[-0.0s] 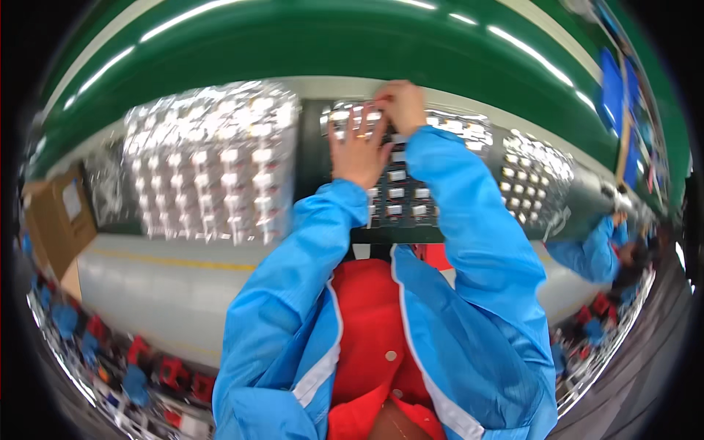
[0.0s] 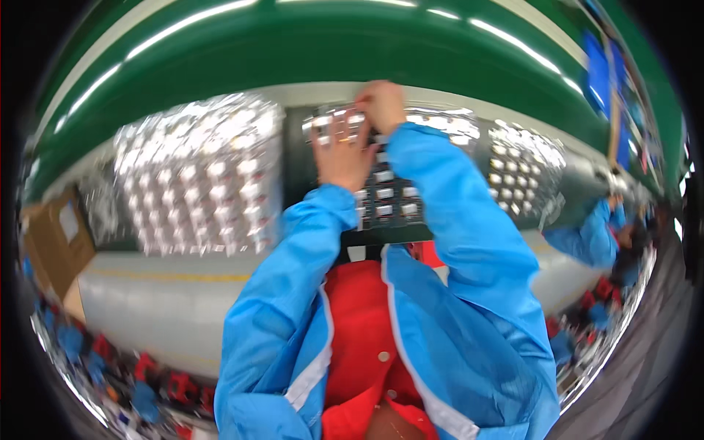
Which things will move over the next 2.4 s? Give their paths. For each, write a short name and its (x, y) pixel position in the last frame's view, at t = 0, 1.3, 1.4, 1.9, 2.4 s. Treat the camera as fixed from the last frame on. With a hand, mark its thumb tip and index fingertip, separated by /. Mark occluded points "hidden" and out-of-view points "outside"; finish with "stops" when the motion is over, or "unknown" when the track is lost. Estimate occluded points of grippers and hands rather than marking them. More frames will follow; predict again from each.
small silver battery cell: (357, 108) hidden hidden hidden (330, 116)
left hand: (365, 146)/(359, 119) (339, 130)/(330, 102) (339, 129)/(331, 101) (336, 145)/(330, 119) (350, 166)/(349, 135)
right hand: (352, 109)/(352, 104) (321, 109)/(317, 87) (346, 113)/(337, 88) (317, 125)/(316, 120) (340, 187)/(339, 180)

